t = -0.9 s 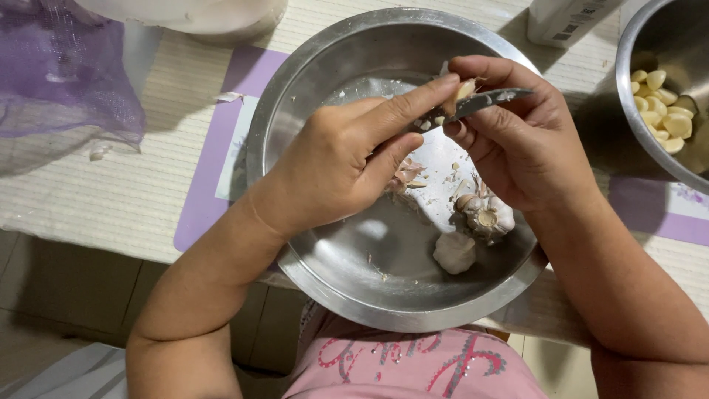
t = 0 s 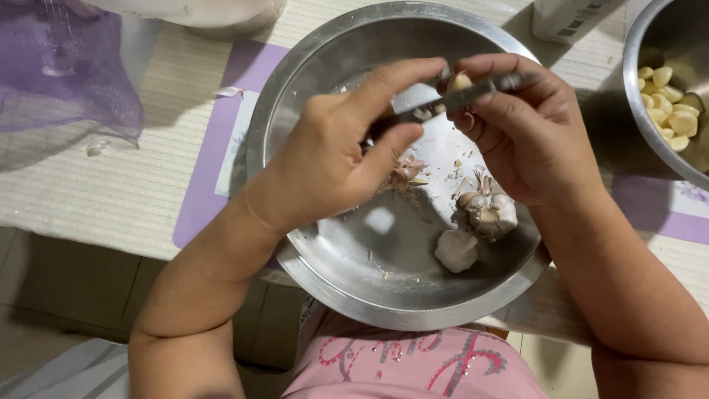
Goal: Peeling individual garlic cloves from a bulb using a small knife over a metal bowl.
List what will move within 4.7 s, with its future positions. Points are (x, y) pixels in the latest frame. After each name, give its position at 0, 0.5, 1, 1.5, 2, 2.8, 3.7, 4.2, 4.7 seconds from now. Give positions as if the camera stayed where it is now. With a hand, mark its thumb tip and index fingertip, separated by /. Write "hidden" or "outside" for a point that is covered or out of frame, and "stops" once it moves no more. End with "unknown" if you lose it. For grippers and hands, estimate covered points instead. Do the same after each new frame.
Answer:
small knife: (445, 102) (449, 103) (452, 107) (452, 100) (444, 86) (455, 109) (444, 104) (451, 108) (450, 106)
left hand: (417, 129)/(435, 65) (419, 132)/(447, 80) (423, 135)/(450, 85) (420, 127)/(450, 81) (418, 118)/(444, 68) (423, 136)/(448, 68) (420, 129)/(450, 85) (422, 137)/(456, 99) (420, 132)/(453, 91)
right hand: (477, 97)/(466, 67) (467, 108)/(468, 72) (475, 108)/(474, 69) (469, 103)/(471, 67) (470, 109)/(480, 52) (465, 112)/(477, 68) (453, 113)/(458, 72) (458, 108)/(475, 82) (470, 104)/(473, 65)

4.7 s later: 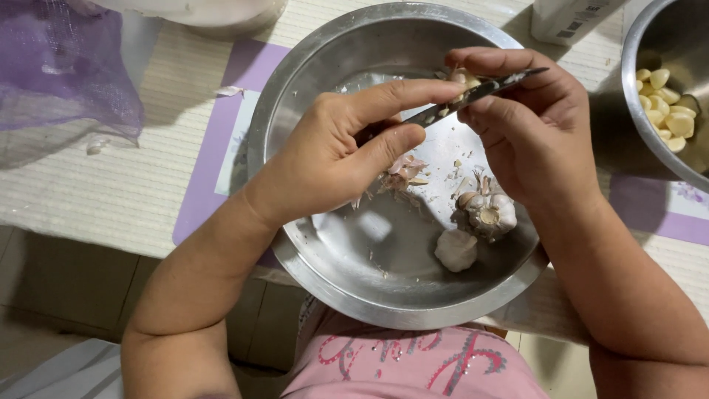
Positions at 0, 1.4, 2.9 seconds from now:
small knife: (452, 105) (401, 56) outside
pile of pinkish garlic skins: (402, 174) (402, 174) (317, 88)
left hand: (422, 132)/(455, 90) (390, 83)/(402, 49) outside

